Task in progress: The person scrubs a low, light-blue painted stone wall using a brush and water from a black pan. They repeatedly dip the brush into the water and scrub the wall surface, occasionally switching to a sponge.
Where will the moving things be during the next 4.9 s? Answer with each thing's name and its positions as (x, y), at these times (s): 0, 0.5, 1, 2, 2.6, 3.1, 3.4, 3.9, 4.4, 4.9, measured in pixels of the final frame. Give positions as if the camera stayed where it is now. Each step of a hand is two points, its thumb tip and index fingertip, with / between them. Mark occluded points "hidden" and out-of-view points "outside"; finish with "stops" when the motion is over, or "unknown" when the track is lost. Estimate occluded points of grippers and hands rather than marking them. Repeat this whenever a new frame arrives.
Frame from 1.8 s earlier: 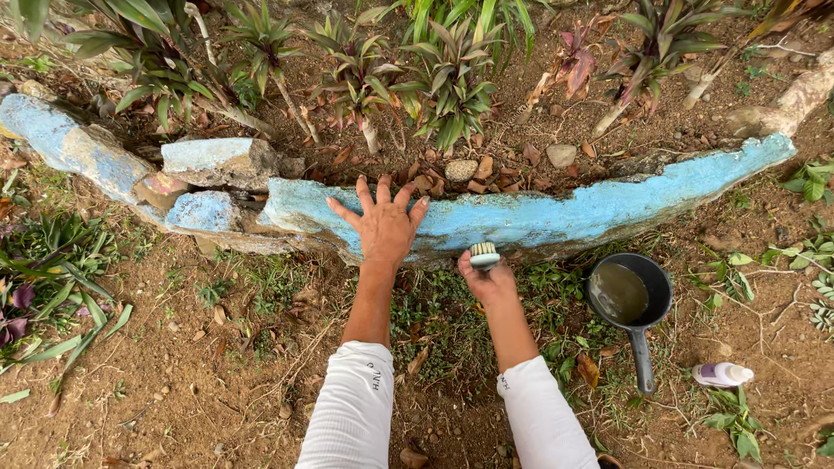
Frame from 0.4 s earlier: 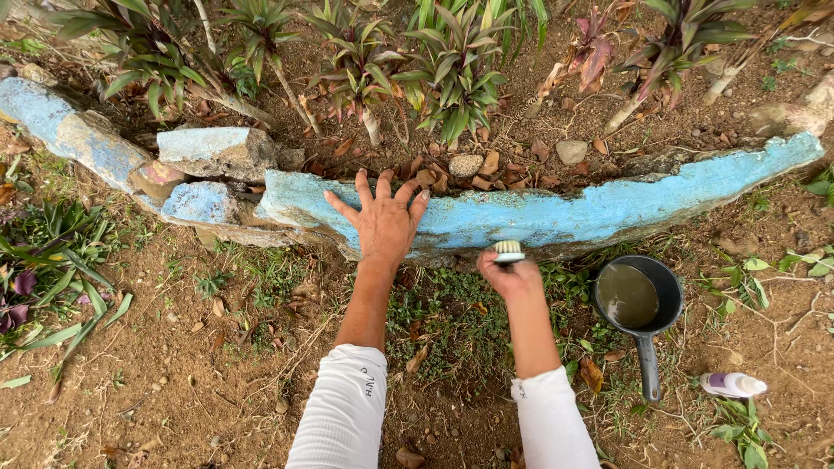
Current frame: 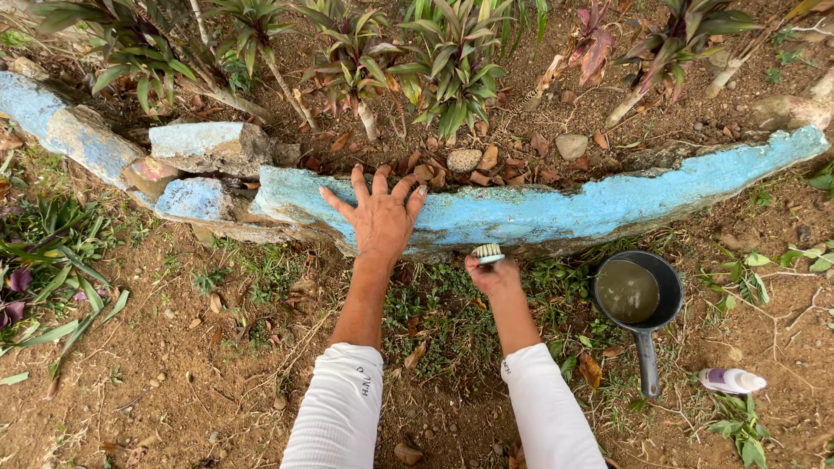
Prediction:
pale mint scrub brush: (489, 254) (524, 246) (525, 247) (489, 249) (549, 252) (500, 245) (547, 249) (523, 247) (466, 256) (459, 285)
left hand: (421, 191)/(410, 184) (421, 191)/(411, 184) (421, 188)/(412, 181) (418, 188)/(411, 183) (418, 189)/(411, 184) (420, 187)/(412, 183) (418, 187)/(411, 183) (419, 186)/(412, 181) (418, 187)/(411, 182) (424, 207)/(411, 163)
right hand: (500, 254)/(487, 246) (540, 251)/(521, 240) (521, 247)/(493, 246) (508, 251)/(484, 241) (545, 250)/(534, 247) (490, 247)/(474, 246) (545, 245)/(534, 240) (515, 247)/(489, 246) (481, 253)/(463, 249) (476, 307)/(456, 261)

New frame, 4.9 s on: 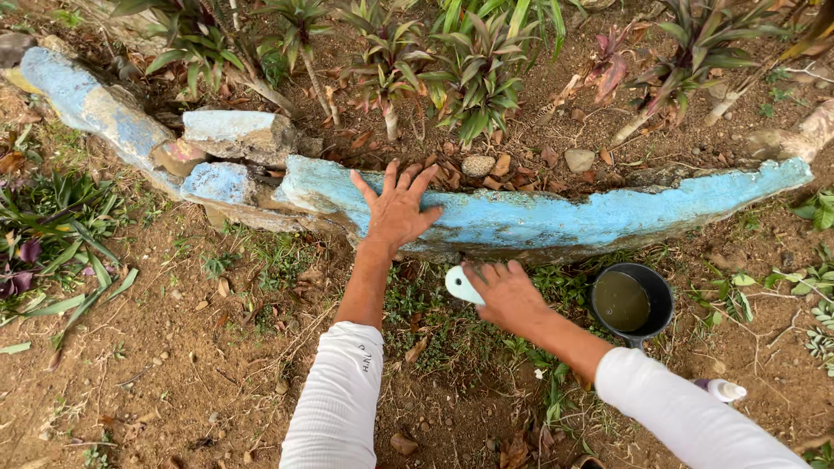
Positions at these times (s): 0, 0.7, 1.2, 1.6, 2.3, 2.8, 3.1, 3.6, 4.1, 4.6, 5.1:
pale mint scrub brush: (469, 287) (464, 256) (479, 255) (465, 247) (635, 306) (601, 300) (609, 292) (460, 242) (470, 236) (421, 228) (450, 240)
left hand: (443, 209)/(434, 167) (442, 207)/(412, 169) (440, 207)/(412, 170) (438, 203)/(413, 170) (413, 196)/(399, 178) (404, 199)/(394, 182) (401, 195)/(397, 176) (375, 192)/(362, 162) (379, 191)/(374, 166) stops
right hand: (483, 309)/(468, 263) (490, 267)/(450, 250) (504, 263)/(462, 252) (486, 252)/(445, 246) (620, 311)/(643, 299) (606, 314)/(615, 289) (607, 313)/(619, 288) (480, 241)/(435, 238) (487, 248)/(455, 234) (442, 241)/(403, 227) (465, 249)/(431, 240)

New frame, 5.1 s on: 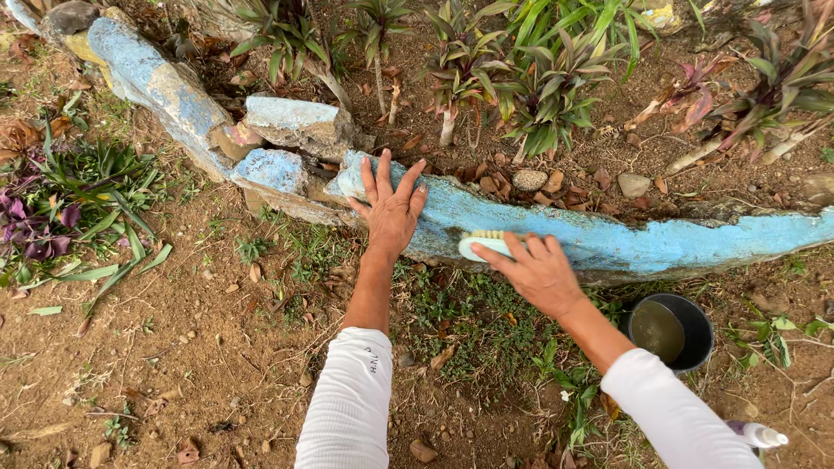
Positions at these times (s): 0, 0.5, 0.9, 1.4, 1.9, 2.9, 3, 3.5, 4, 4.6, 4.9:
pale mint scrub brush: (491, 248) (531, 250) (441, 236) (453, 238) (471, 230) (450, 237) (462, 233) (451, 239) (462, 235) (473, 237) (468, 241)
right hand: (504, 259)/(473, 246) (541, 265)/(510, 250) (458, 249)/(421, 232) (476, 244)/(442, 232) (468, 248)/(451, 234) (445, 254)/(440, 243) (461, 248)/(445, 237) (447, 260)/(447, 247) (454, 254)/(452, 239) (457, 253)/(444, 233) (462, 259)/(448, 239)

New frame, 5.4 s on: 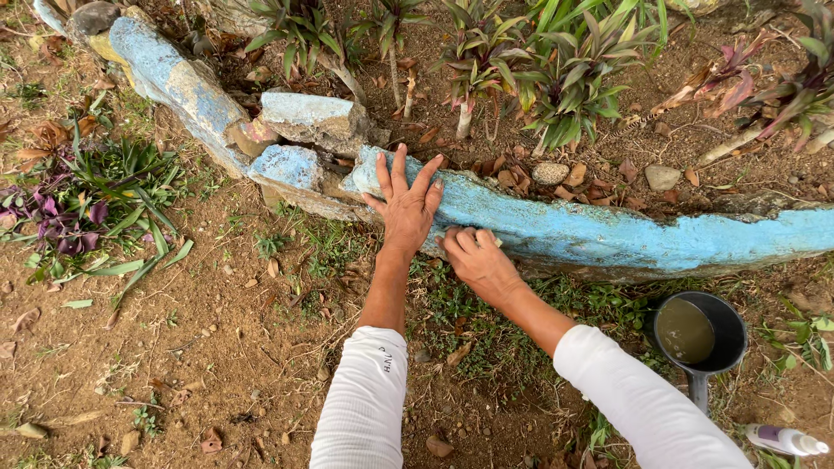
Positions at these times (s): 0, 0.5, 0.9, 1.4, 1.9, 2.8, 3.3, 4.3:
pale mint scrub brush: (470, 241) (531, 258) (528, 257) (496, 254) (541, 257) (506, 256) (657, 325) (662, 314)
right hand: (462, 253)/(448, 233) (540, 274)/(507, 261) (547, 269)/(507, 257) (506, 268)/(476, 254) (559, 271)/(521, 257) (519, 266)/(484, 254) (650, 336)/(666, 311) (656, 337)/(673, 309)

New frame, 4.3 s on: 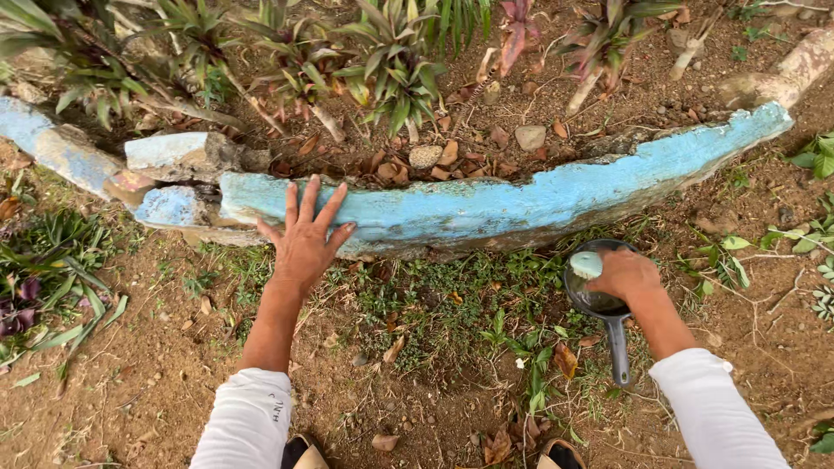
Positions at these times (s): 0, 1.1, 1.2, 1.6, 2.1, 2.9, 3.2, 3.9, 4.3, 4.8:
pale mint scrub brush: (590, 267) (410, 247) (393, 246) (471, 248) (408, 249) (439, 245) (466, 245) (484, 247) (384, 246) (449, 248)
right hand: (586, 291)/(602, 260) (422, 257)/(390, 251) (402, 261)/(379, 247) (492, 257)/(455, 252) (426, 258)/(390, 255) (464, 251)/(425, 253) (487, 256)/(448, 248) (502, 258)/(464, 251) (398, 261)/(364, 252) (470, 257)/(433, 253)

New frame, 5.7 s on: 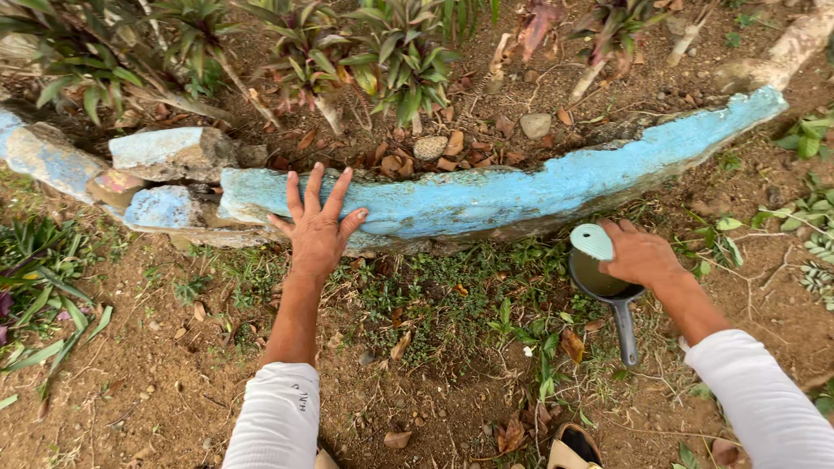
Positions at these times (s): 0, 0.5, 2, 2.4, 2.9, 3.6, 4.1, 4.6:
pale mint scrub brush: (598, 245) (600, 266) (400, 306) (392, 301) (331, 228) (321, 228) (319, 230) (331, 230)
black pan with long handle: (607, 268) (614, 264) (372, 310) stops
left hand: (368, 217)/(353, 177) (369, 216)/(353, 178) (397, 318)/(391, 292) (384, 281)/(388, 288) (313, 228)/(307, 238) (306, 224)/(295, 237) (313, 231)/(291, 236) (332, 235)/(305, 239)
right hand: (604, 268)/(602, 224) (567, 281)/(576, 273) (373, 211)/(369, 185) (379, 203)/(380, 158) (381, 203)/(381, 159) (382, 204)/(384, 160) stops

